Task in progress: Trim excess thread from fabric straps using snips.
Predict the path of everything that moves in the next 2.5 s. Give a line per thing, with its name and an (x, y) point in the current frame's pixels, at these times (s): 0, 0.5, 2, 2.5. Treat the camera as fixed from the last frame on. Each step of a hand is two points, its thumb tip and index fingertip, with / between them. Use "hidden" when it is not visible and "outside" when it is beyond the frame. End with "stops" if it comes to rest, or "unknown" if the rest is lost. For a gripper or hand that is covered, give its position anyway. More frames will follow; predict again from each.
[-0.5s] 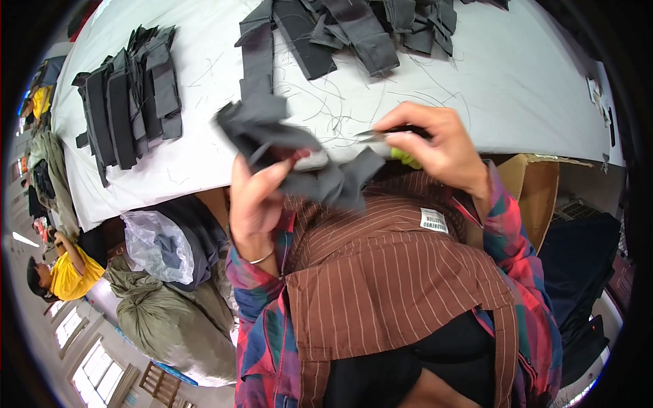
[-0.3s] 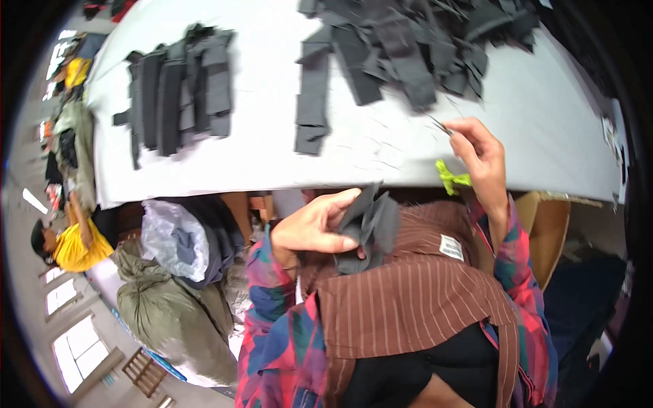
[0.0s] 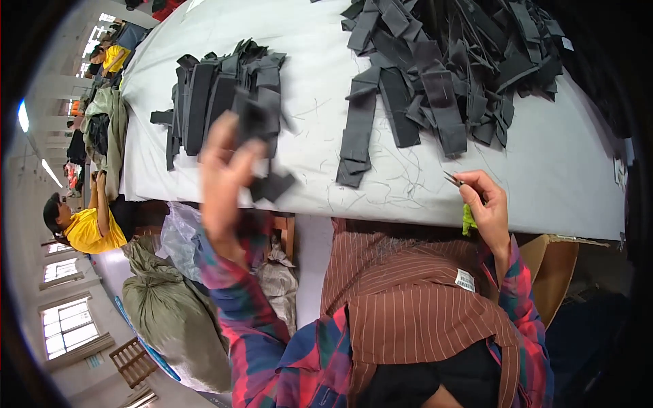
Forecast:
dark gray fabric strap: (259, 138) (194, 99) (200, 117) (200, 117)
dark gray fabric strap: (357, 131) (357, 131) (366, 205) (366, 202)
thread snips with neon green ribbon: (458, 183) (451, 192) (393, 187) (400, 226)
left hand: (261, 144)/(249, 115) (191, 97)/(170, 92) (346, 209)/(379, 217) (342, 203)/(374, 210)
right hand: (460, 188)/(455, 179) (451, 195)/(447, 187) (395, 191)/(393, 181) (406, 225)/(403, 217)

